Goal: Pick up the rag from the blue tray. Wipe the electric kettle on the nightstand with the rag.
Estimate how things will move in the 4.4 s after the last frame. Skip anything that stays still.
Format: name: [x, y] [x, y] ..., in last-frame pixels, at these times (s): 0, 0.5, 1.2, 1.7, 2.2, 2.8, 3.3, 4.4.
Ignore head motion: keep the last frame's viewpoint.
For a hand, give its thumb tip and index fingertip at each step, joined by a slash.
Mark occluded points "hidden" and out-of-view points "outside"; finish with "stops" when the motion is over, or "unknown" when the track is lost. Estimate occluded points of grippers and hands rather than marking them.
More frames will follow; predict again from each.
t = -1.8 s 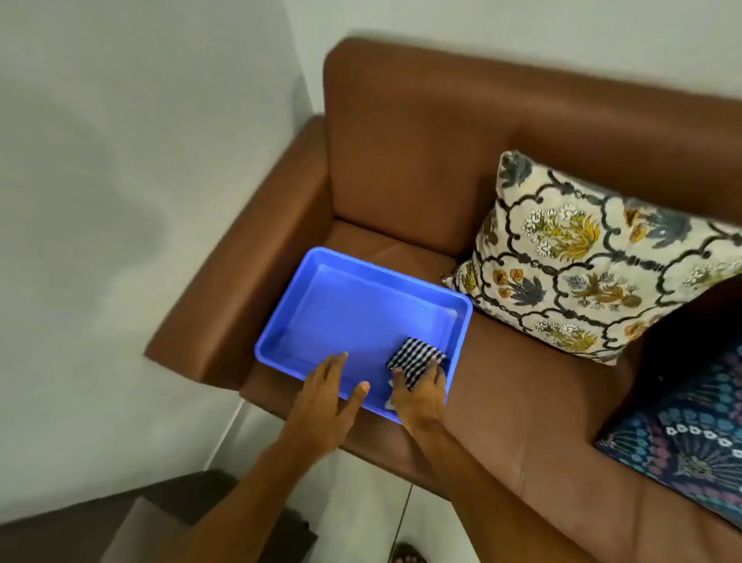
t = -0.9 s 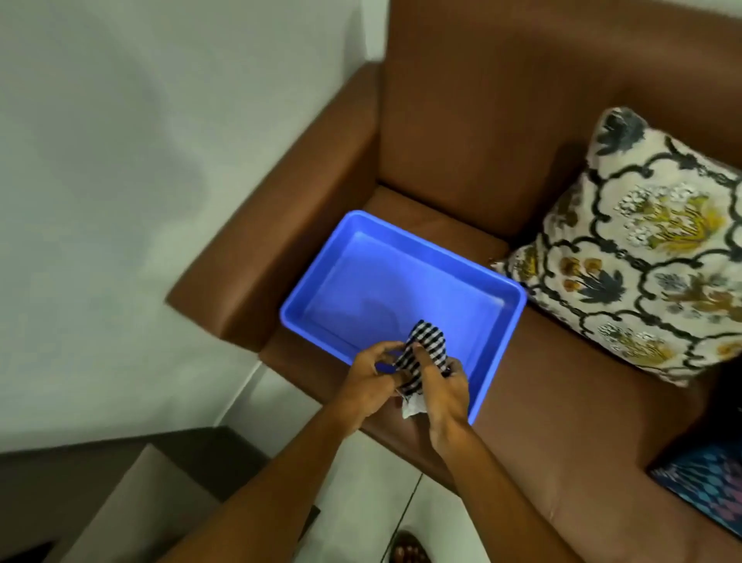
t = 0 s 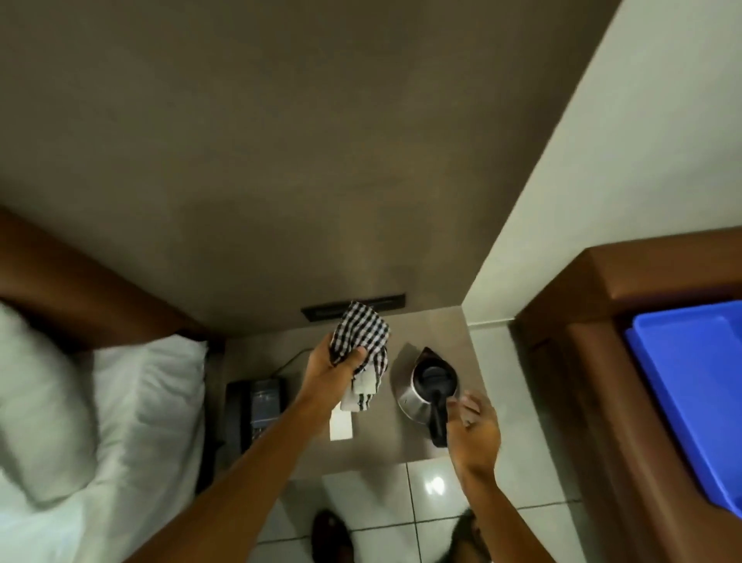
black-and-white checkered rag: [361, 348] [340, 386] [370, 340] [391, 371] [373, 371] [387, 387] [404, 377] [376, 325]
steel electric kettle with black handle: [427, 390] [424, 389] [414, 364] [417, 366] [413, 370] [400, 351] [403, 333] [423, 355]
left hand: [363, 351]/[352, 335] [342, 385]/[334, 373] [373, 368]/[369, 330] [388, 397]/[398, 365] [368, 394]/[375, 364] [396, 412]/[397, 371] [414, 409]/[421, 370] [366, 333]/[380, 336]
right hand: [445, 402]/[456, 394] [427, 393]/[429, 412] [458, 351]/[440, 376] [467, 368]/[458, 368] [461, 366]/[451, 372] [453, 355]/[436, 356] [455, 342]/[434, 343] [472, 349]/[462, 369]

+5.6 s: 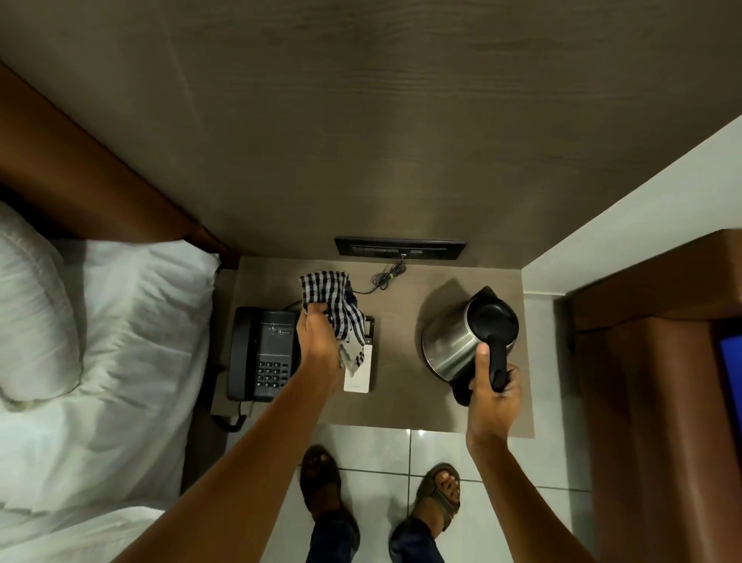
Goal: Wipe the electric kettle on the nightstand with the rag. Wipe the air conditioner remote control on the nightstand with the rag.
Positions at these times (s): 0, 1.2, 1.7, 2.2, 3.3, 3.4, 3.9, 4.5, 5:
black-and-white checkered rag: [336, 311] [283, 324] [286, 321] [295, 272] [344, 326] [344, 341] [355, 309] [348, 366] [344, 366]
white air conditioner remote: [361, 358] [339, 346] [345, 346] [339, 329] [356, 376] [349, 358] [364, 359] [366, 342] [362, 335]
left hand: [324, 310]/[323, 304] [273, 322]/[276, 313] [276, 318]/[276, 311] [290, 285]/[298, 278] [344, 357]/[362, 335] [345, 372]/[360, 350] [346, 335]/[356, 308] [332, 384]/[349, 361] [345, 390]/[359, 375]
right hand: [484, 351]/[483, 366] [331, 356]/[372, 341] [334, 362]/[364, 341] [380, 316]/[346, 317] [362, 350]/[346, 343] [360, 360]/[342, 352] [378, 340]/[350, 335] [386, 322]/[347, 335] [382, 319]/[339, 334]

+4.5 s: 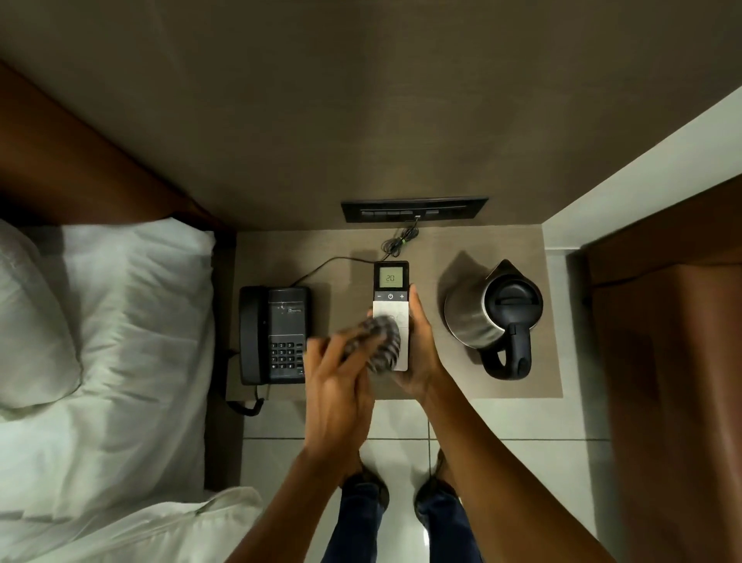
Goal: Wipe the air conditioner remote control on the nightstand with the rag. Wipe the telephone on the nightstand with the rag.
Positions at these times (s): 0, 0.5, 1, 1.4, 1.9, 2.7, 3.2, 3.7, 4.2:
black-and-white checkered rag: [376, 344] [368, 343] [355, 367] [347, 370] [338, 375] [338, 339] [271, 299] [270, 344] [267, 360]
white air conditioner remote: [391, 316] [386, 308] [386, 324] [385, 331] [381, 328] stops
left hand: [361, 364]/[375, 337] [372, 368]/[385, 352] [344, 368]/[356, 360] [334, 370]/[350, 361] [325, 375]/[341, 366] [322, 344]/[338, 331] [270, 308]/[272, 284] [274, 360]/[282, 333] [272, 382]/[286, 348]
right hand: [408, 292]/[367, 309] [403, 289]/[358, 308] [406, 305]/[373, 317] [390, 312]/[381, 319] [380, 315]/[386, 313] [383, 320]/[390, 311] [302, 325]/[309, 310] stops

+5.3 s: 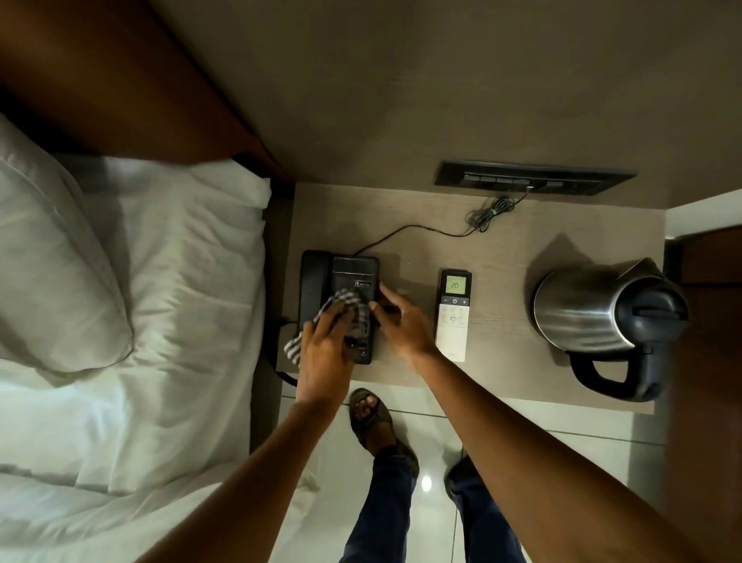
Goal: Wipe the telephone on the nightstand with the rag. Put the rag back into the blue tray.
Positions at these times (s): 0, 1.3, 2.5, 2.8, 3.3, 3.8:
black-and-white checkered rag: [336, 318] [350, 347] [427, 308] [660, 283] outside outside
left hand: [341, 345]/[350, 311] [341, 372]/[354, 340] [405, 285]/[418, 271] [654, 244]/[650, 234] outside outside
right hand: [371, 304]/[381, 282] [372, 303]/[382, 289] [473, 268]/[437, 271] [717, 275]/[681, 256] outside outside

